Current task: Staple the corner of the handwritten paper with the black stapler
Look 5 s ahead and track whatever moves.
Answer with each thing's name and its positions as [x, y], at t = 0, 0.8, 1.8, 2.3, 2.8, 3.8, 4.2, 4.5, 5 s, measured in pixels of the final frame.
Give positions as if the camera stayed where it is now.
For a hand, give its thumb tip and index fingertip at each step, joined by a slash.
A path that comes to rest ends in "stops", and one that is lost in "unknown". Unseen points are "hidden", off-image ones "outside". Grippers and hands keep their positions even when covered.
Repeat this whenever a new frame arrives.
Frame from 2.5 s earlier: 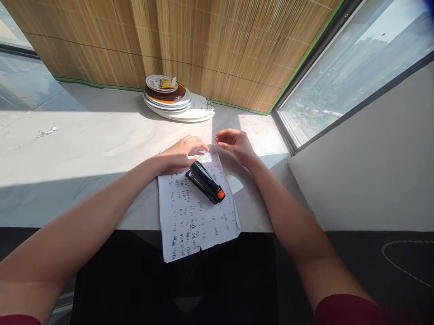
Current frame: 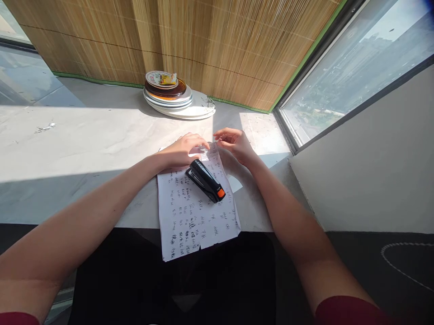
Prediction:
left hand: [201, 157]/[208, 152] [202, 157]/[209, 153] [201, 153]/[206, 155] [202, 158]/[206, 156] [200, 158]/[212, 160] [202, 158]/[213, 160] [202, 158]/[214, 160] [201, 160]/[213, 160] [199, 153]/[198, 155]
right hand: [218, 144]/[214, 138] [216, 143]/[214, 138] [214, 147]/[215, 146] [233, 135]/[234, 134] [230, 138]/[229, 134] [219, 157]/[221, 153] [231, 138]/[227, 139] [236, 140]/[236, 136] [242, 144]/[240, 142]

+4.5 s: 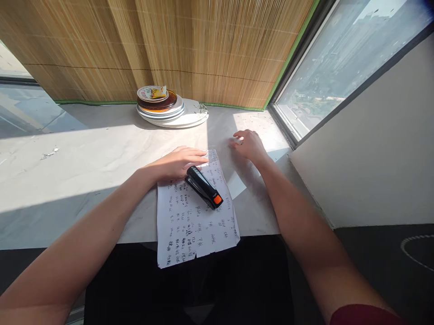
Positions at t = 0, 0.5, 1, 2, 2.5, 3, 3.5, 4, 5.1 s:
black stapler with orange button: [204, 187] [204, 187] [204, 187] [229, 177] [215, 175] [215, 175] [215, 175] [215, 175] [205, 163]
handwritten white paper: [196, 209] [196, 209] [195, 207] [217, 191] [217, 194] [171, 199] [204, 196] [193, 191] [193, 191]
left hand: [198, 167]/[210, 165] [195, 160]/[195, 162] [195, 161]/[197, 161] [180, 147]/[194, 147] [165, 128]/[175, 135] [132, 132]/[142, 133] [174, 141]/[185, 142] [185, 148]/[194, 139] [192, 156]/[197, 156]
right hand: [232, 142]/[232, 138] [239, 145]/[237, 144] [237, 144]/[232, 141] [216, 165]/[219, 166] [213, 148]/[213, 139] [172, 146]/[179, 132] [211, 145]/[218, 136] [208, 145]/[214, 136] [196, 167]/[195, 166]

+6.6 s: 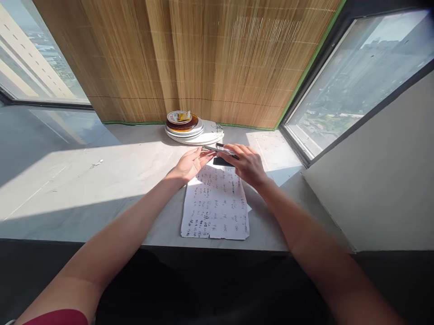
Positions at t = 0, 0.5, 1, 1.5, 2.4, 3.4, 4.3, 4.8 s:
black stapler with orange button: [224, 153] [223, 174] [222, 180] [223, 180] [219, 181] [227, 164] stops
left hand: [202, 148]/[209, 148] [202, 149]/[206, 150] [216, 160]/[216, 154] [183, 156]/[187, 150] [192, 158]/[196, 158] [207, 148]/[201, 158] [209, 150]/[208, 154] [204, 149]/[205, 151]
right hand: [233, 161]/[217, 157] [222, 180]/[223, 178] [219, 169]/[208, 167] [252, 154]/[248, 153] [216, 186]/[216, 182] [223, 170]/[226, 164] [224, 169]/[228, 164] [226, 168]/[230, 163]

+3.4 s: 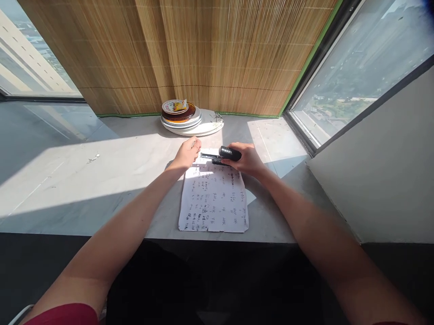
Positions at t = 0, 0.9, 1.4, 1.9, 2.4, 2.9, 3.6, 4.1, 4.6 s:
left hand: [204, 139]/[198, 149] [206, 141]/[205, 145] [201, 139]/[202, 142] [209, 148]/[206, 145] [212, 155]/[212, 145] [214, 155]/[214, 154] [214, 154]/[212, 151] [213, 155]/[213, 157] [212, 156]/[212, 158]

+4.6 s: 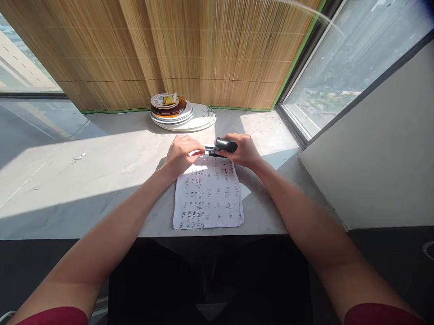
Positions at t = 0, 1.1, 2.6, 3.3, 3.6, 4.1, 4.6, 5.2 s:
black stapler with orange button: [224, 147] [227, 148] [235, 151] [236, 154] [236, 151] [232, 150] [231, 149] [236, 146]
handwritten white paper: [208, 189] [208, 189] [202, 198] [202, 201] [203, 201] [203, 201] [205, 200] [205, 195]
left hand: [204, 151]/[204, 154] [207, 154]/[205, 154] [217, 177]/[227, 164] [218, 180]/[230, 166] [218, 179]/[229, 167] [214, 166]/[217, 151] [217, 165]/[219, 152] [215, 172]/[227, 164]
right hand: [219, 152]/[223, 148] [221, 155]/[226, 150] [230, 156]/[234, 152] [236, 157]/[236, 154] [235, 155]/[234, 150] [226, 159]/[223, 164] [226, 159]/[226, 164] [233, 150]/[227, 140]

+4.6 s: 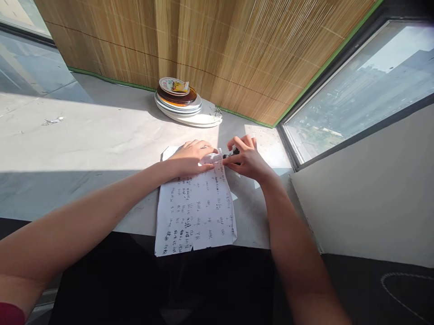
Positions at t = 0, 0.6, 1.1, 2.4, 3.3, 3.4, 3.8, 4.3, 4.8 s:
left hand: [216, 167]/[219, 154] [212, 174]/[225, 168] [210, 178]/[229, 167] [209, 178]/[230, 168] stops
right hand: [226, 163]/[224, 168] [235, 156]/[232, 144] [231, 158]/[230, 154] [230, 158]/[225, 155] [229, 158]/[225, 154] [228, 158]/[224, 154] [226, 159]/[220, 155] [230, 155]/[225, 149] [233, 154]/[233, 151]

